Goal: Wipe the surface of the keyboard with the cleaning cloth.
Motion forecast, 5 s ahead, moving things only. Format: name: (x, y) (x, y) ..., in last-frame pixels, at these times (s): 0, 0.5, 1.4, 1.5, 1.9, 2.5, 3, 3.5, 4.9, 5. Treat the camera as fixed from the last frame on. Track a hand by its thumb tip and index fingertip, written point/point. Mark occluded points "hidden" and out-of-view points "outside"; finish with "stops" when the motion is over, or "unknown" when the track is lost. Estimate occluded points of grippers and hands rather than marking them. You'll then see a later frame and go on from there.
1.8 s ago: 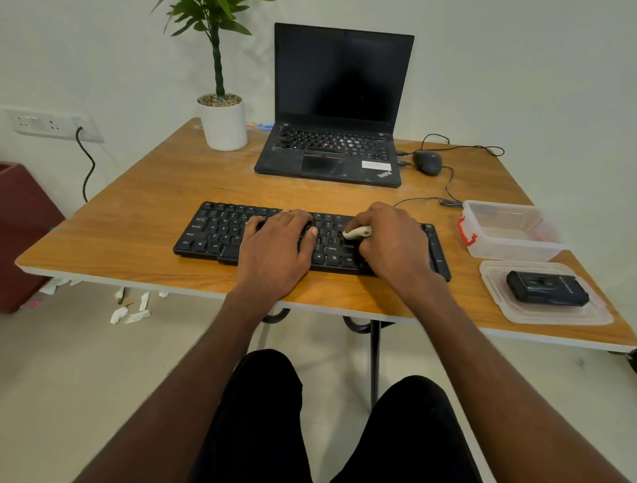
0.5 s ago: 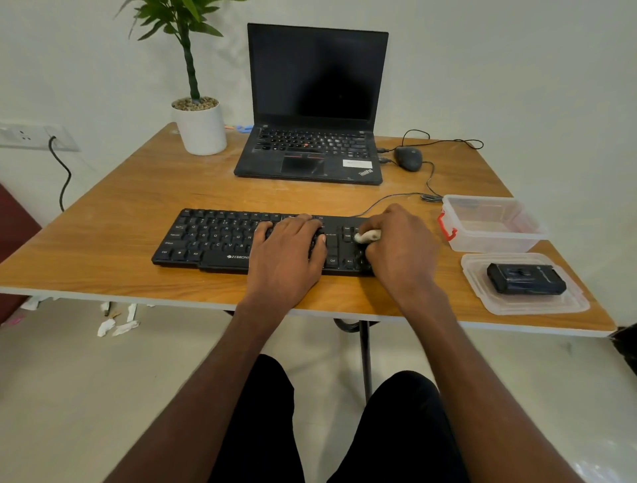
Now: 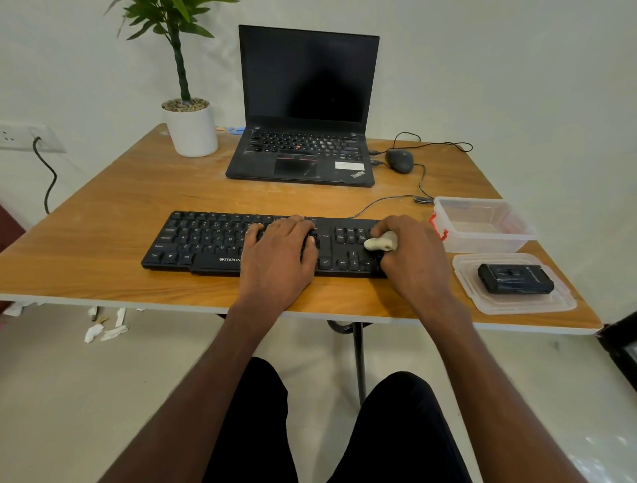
beige cleaning cloth: (381, 242) (389, 238) (407, 236) (408, 244) (414, 243) (416, 235) (408, 235) (399, 243) (159, 239) (159, 251)
left hand: (306, 237)/(306, 225) (307, 237)/(307, 225) (304, 238)/(305, 224) (302, 238)/(304, 224) (302, 239)/(304, 223) (301, 239)/(304, 223) (301, 239)/(304, 222) (298, 230)/(298, 218) (174, 270)/(168, 217) (172, 270)/(166, 215)
right hand: (390, 254)/(377, 232) (395, 245)/(379, 231) (411, 246)/(398, 232) (412, 251)/(399, 237) (420, 251)/(407, 231) (420, 233)/(413, 227) (414, 241)/(409, 235) (400, 232)/(399, 217) (162, 248)/(140, 238) (162, 265)/(139, 255)

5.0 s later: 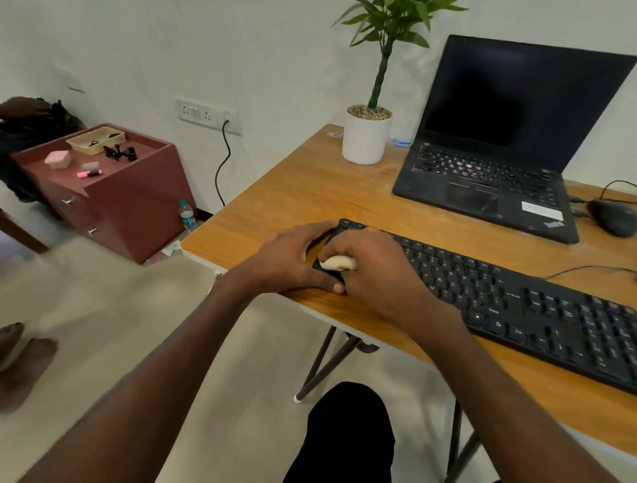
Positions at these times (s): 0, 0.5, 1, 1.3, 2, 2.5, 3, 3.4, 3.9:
beige cleaning cloth: (338, 263) (346, 250) (342, 241) (339, 244) (334, 260) (351, 255) (361, 262) (350, 273) (375, 266)
right hand: (337, 278)/(321, 261) (355, 257)/(332, 250) (343, 251)/(336, 243) (345, 246)/(338, 244) (334, 264)/(321, 259) (363, 254)/(357, 244) (365, 260)/(359, 255) (353, 277)/(341, 268) (386, 268)/(364, 261)

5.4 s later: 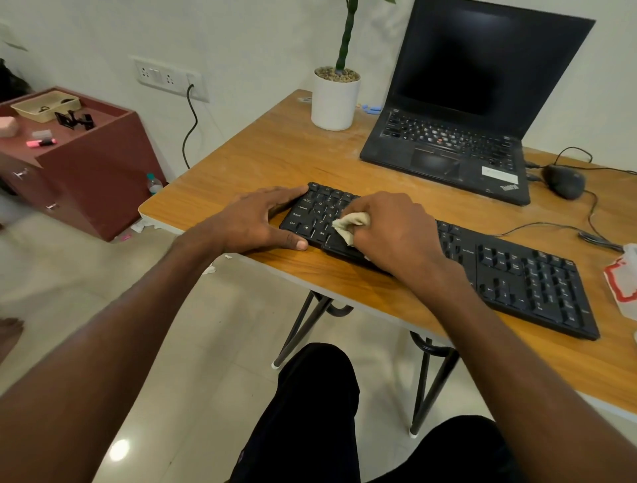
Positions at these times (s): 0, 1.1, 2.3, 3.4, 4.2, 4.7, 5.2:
beige cleaning cloth: (349, 225) (367, 251) (379, 235) (356, 227) (377, 256) (436, 269) (418, 254)
left hand: (309, 242)/(307, 186) (308, 243)/(307, 186) (356, 271)/(349, 200) (365, 263)/(353, 206) (361, 262)/(351, 204) (363, 262)/(352, 204) (419, 283)/(404, 222)
right hand: (356, 227)/(345, 217) (369, 249)/(360, 236) (381, 235)/(371, 218) (362, 229)/(350, 215) (384, 261)/(369, 249) (439, 270)/(419, 255) (427, 258)/(405, 235)

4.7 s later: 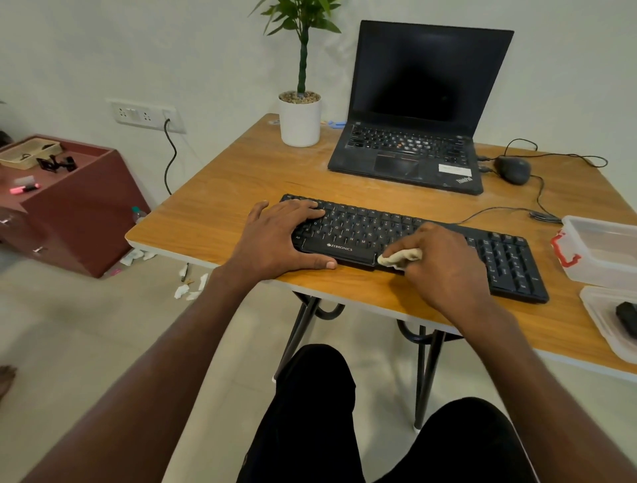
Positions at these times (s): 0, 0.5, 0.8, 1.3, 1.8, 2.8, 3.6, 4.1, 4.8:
beige cleaning cloth: (400, 258) (383, 246) (398, 245) (379, 260) (410, 244) (415, 257) (379, 245) (420, 268) (464, 266)
left hand: (335, 259)/(321, 209) (386, 271)/(369, 220) (385, 266)/(370, 221) (379, 267)/(368, 221) (386, 270)/(367, 220) (384, 269)/(367, 219) (385, 268)/(365, 221) (385, 270)/(366, 221) (418, 278)/(397, 225)
right hand: (403, 258)/(384, 247) (391, 249)/(370, 231) (396, 251)/(383, 228) (368, 263)/(361, 249) (409, 249)/(407, 226) (414, 261)/(398, 242) (380, 250)/(373, 226) (432, 270)/(416, 252) (465, 271)/(453, 242)

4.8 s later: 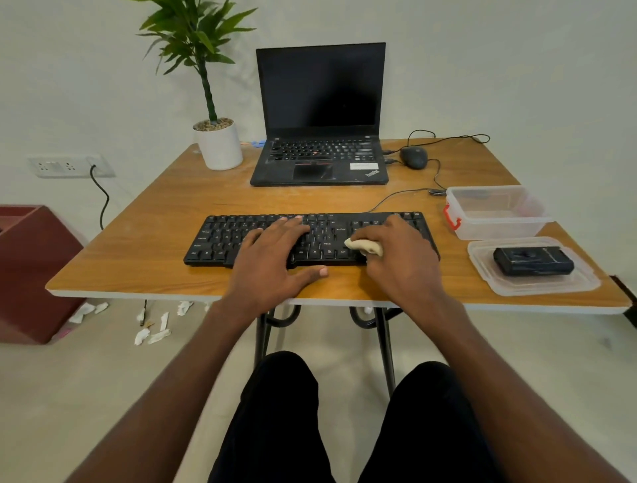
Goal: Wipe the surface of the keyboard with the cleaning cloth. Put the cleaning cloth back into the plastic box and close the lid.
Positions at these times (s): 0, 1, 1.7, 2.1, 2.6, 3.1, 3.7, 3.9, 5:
beige cleaning cloth: (364, 246) (394, 246) (427, 241) (428, 234) (444, 246) (451, 248) (498, 227) (540, 223) (554, 200)
left hand: (327, 265)/(306, 222) (349, 259)/(343, 230) (348, 260)/(342, 231) (346, 258)/(341, 230) (346, 260)/(341, 231) (356, 256)/(349, 230) (434, 226)/(434, 230) (460, 249)/(457, 235) (483, 208)/(469, 213)
right hand: (365, 250)/(352, 227) (389, 250)/(381, 235) (428, 249)/(416, 231) (421, 242)/(409, 225) (434, 261)/(437, 253) (423, 244)/(422, 243) (458, 248)/(461, 234) (476, 262)/(485, 241) (528, 209)/(511, 213)

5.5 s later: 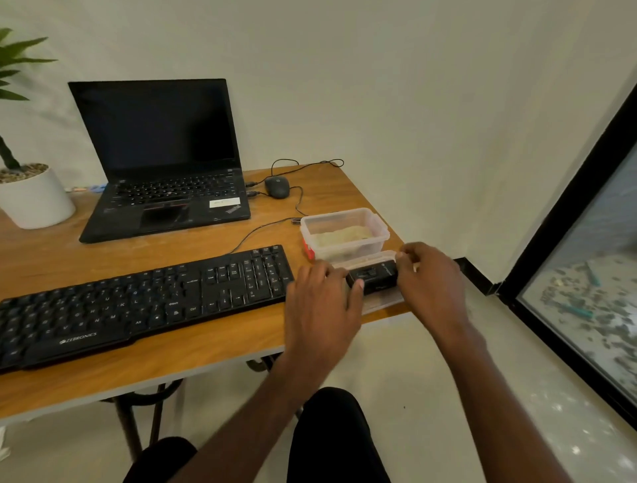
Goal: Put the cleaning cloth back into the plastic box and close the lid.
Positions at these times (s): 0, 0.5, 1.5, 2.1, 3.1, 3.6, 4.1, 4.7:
black rectangular cleaning kit case: (373, 277) (372, 272) (332, 237) stops
clear plastic lid: (376, 286) (376, 286) (364, 283) (368, 285) (339, 222) (329, 230) stops
left hand: (354, 281)/(344, 280) (367, 295)/(350, 283) (343, 274)/(324, 241) (343, 299)/(325, 267) (297, 236)/(303, 220) (304, 230)/(289, 221) (305, 233)/(297, 237) (301, 231)/(295, 221)
right hand: (403, 255)/(400, 250) (407, 267)/(399, 251) (400, 254)/(404, 239) (424, 289)/(426, 267) (381, 214)/(370, 210) (338, 235)/(341, 222) (312, 249)/(322, 228) (321, 251)/(325, 227)

